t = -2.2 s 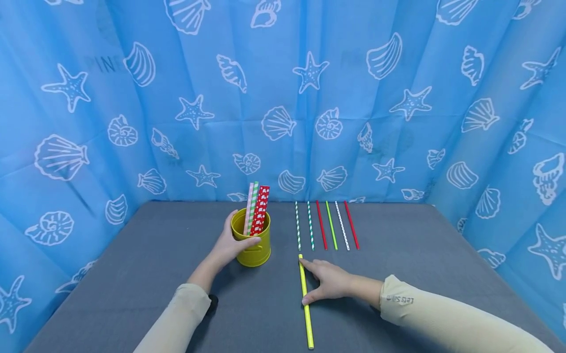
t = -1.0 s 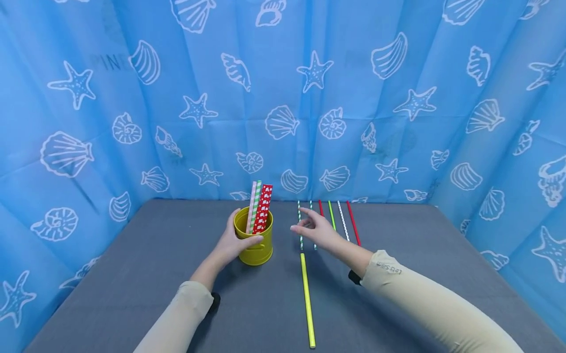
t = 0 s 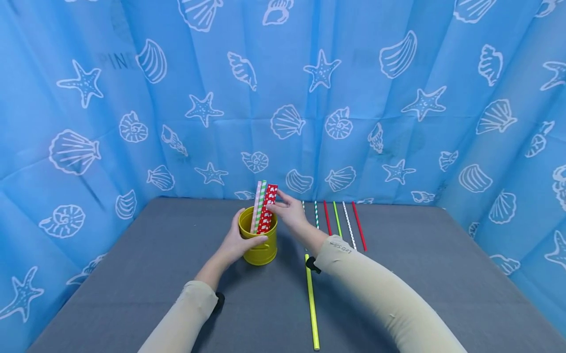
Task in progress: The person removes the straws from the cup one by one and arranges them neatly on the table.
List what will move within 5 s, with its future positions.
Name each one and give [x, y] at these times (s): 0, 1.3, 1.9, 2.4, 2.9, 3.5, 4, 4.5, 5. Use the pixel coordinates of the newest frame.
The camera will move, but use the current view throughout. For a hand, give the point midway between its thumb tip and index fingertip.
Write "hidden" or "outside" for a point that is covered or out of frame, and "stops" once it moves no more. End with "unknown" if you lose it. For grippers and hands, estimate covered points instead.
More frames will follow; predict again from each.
red straw with white heart pattern: [270, 209] [289, 201] [313, 199] [326, 232] [330, 269] [329, 297] [327, 303] stops
right hand: [277, 197] [300, 182] [332, 166] [328, 196] [329, 233] [324, 262] [323, 268] [326, 274] [328, 264]

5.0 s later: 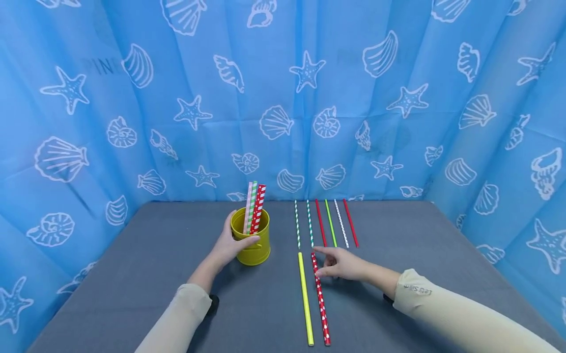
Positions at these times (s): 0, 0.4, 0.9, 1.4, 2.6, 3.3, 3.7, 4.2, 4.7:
red and white striped straw: [259, 209] [259, 209] [259, 209] [256, 209] [275, 201] [304, 199] [328, 225] [328, 243] [334, 275]
right hand: [319, 260] [302, 218] [275, 201] [264, 201] [289, 185] [319, 166] [325, 190] [329, 214] [330, 243]

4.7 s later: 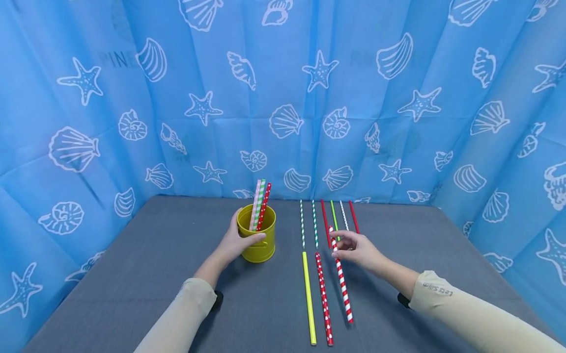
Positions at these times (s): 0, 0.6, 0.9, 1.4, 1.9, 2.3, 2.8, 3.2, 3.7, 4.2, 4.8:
red and white striped straw: [341, 276] [342, 295] stops
right hand: [337, 244] [335, 266] [335, 270] [335, 270] [337, 267] [334, 242] [315, 217] [303, 202] [277, 199] [267, 203] [273, 199]

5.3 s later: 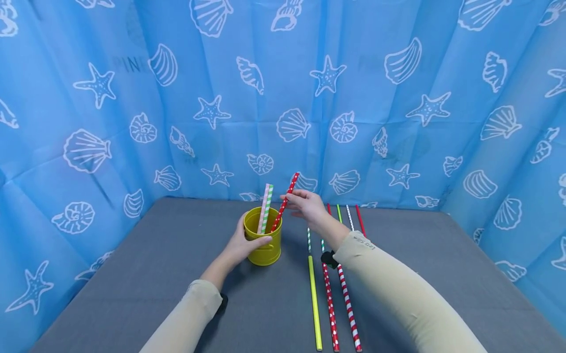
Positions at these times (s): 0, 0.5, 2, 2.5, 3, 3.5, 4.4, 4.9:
red straw with small white dots: [286, 202] [303, 190] [353, 243] [359, 267] [363, 287] [366, 301] stops
right hand: [291, 194] [316, 175] [354, 214] [357, 235] [358, 256] [357, 272] stops

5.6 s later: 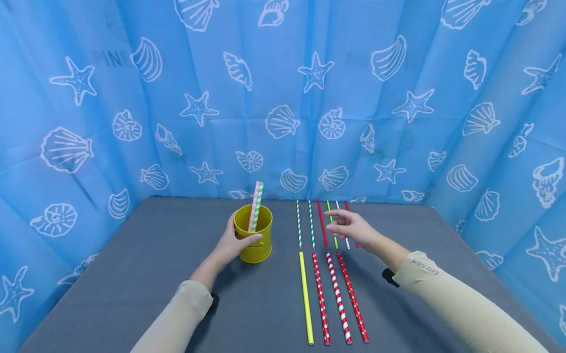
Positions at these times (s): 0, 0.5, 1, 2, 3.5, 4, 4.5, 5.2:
thick green and white striped straw: [257, 207] [257, 207] [257, 207] [264, 204] [332, 203] [348, 227] [359, 247] [367, 278]
right hand: [331, 221] [286, 201] [267, 195] [272, 187] [346, 164] [354, 192] [359, 211] [359, 243]

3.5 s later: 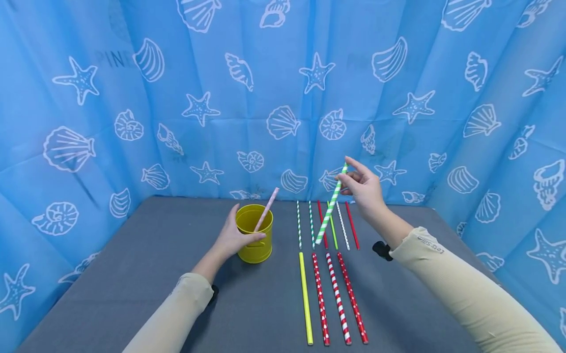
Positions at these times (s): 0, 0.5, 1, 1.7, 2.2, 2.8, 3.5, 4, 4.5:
thick green and white striped straw: [333, 203] [348, 228] [359, 247] [367, 279] [368, 294] stops
right hand: [347, 165] [354, 192] [359, 212] [359, 243] [358, 263] [357, 266] [358, 267] [356, 258] [357, 270]

